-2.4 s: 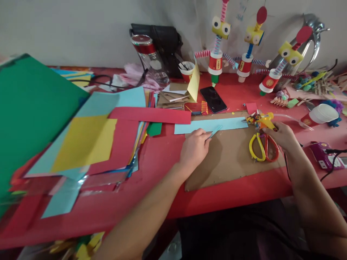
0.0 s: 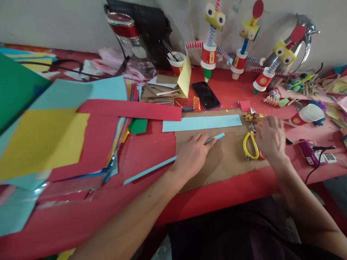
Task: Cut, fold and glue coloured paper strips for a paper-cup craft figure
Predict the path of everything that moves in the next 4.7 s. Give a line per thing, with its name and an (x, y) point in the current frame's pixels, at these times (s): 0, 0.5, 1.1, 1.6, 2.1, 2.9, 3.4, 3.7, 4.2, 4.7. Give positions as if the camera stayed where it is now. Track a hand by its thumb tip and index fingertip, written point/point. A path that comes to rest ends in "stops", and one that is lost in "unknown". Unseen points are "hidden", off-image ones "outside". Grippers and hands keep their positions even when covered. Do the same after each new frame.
narrow folded light blue paper strip: (173, 159) (172, 155) (169, 149) (168, 149) (207, 136) (252, 107) (244, 113) (233, 119) (227, 124) (241, 117)
left hand: (204, 144)/(215, 139) (207, 143)/(214, 144) (205, 140)/(210, 142) (204, 136)/(206, 140) (205, 138)/(204, 146) (202, 125)/(204, 132) (212, 142)/(207, 147) (204, 143)/(199, 146) (199, 145)/(193, 148) (202, 143)/(198, 146)
right hand: (254, 127)/(252, 124) (234, 145)/(223, 139) (219, 140)/(211, 140) (209, 136)/(213, 141) (216, 128)/(216, 135) (236, 114)/(238, 121) (219, 127)/(221, 136) (243, 111)/(241, 117) (269, 102)/(266, 106) (215, 134)/(216, 132)

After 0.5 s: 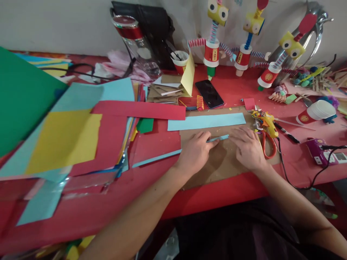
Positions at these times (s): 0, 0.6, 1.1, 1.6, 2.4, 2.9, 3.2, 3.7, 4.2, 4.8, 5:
narrow folded light blue paper strip: (178, 152) (175, 148) (173, 148) (211, 135) (257, 105) (248, 112) (237, 118) (230, 123) (244, 116) (230, 120) (209, 101)
left hand: (210, 142)/(217, 142) (208, 138)/(213, 140) (207, 135)/(209, 139) (208, 137)/(207, 144) (205, 124)/(207, 131) (215, 141)/(211, 146) (207, 142)/(203, 145) (202, 143)/(197, 146) (206, 142)/(202, 144) (193, 139)/(189, 142) (183, 127)/(177, 132)
right hand: (238, 143)/(226, 137) (223, 138)/(214, 138) (213, 135)/(217, 140) (219, 127)/(219, 134) (240, 113)/(242, 120) (222, 126)/(224, 135) (247, 110)/(244, 116) (274, 100)/(272, 103) (218, 133)/(219, 131) (255, 105)/(257, 112) (265, 103)/(262, 105)

